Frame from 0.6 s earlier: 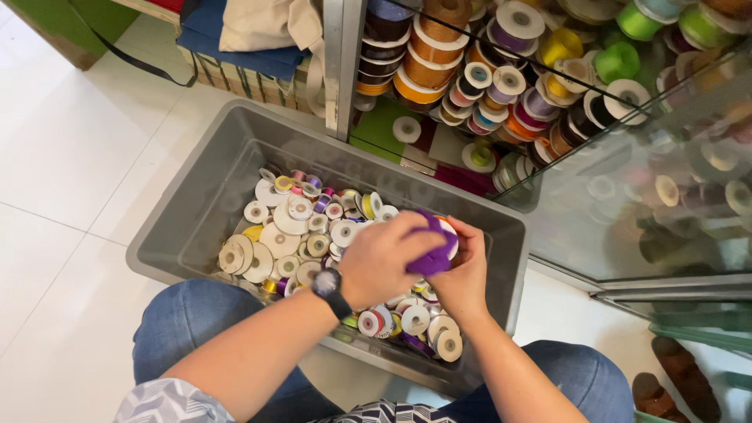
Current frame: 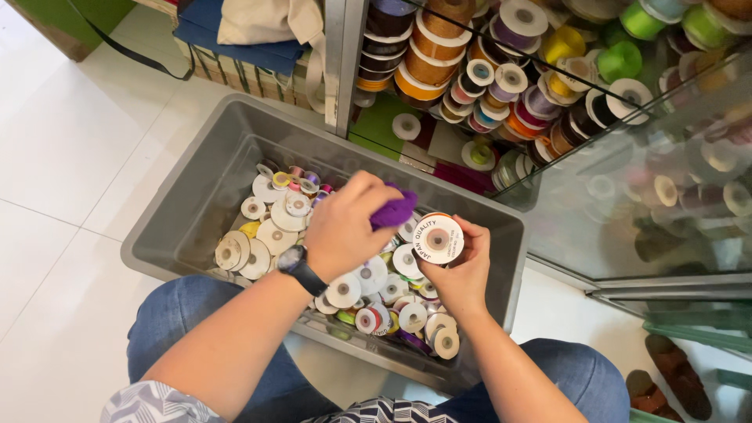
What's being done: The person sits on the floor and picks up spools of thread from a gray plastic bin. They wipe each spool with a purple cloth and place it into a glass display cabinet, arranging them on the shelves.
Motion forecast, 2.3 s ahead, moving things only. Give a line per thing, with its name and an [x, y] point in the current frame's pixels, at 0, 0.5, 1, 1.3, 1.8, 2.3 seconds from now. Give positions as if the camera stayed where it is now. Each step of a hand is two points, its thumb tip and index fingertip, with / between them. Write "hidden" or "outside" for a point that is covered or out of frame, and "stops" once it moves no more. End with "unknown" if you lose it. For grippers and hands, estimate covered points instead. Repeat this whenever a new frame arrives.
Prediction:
purple cloth: [395, 211] [393, 209] [402, 219] [410, 235] [410, 221] [406, 224]
orange ribbon spool with white ends: [438, 239] [446, 230] [443, 234] [451, 240] [464, 227] [463, 229]
left hand: [396, 225]/[400, 198] [398, 220]/[397, 197] [400, 231]/[406, 202] [417, 222]/[418, 204] outside/[407, 422] unknown
right hand: [414, 256]/[458, 220] [431, 250]/[450, 228] [473, 233]/[414, 232] [488, 239]/[421, 233] [490, 233]/[436, 212] [489, 233]/[436, 215]

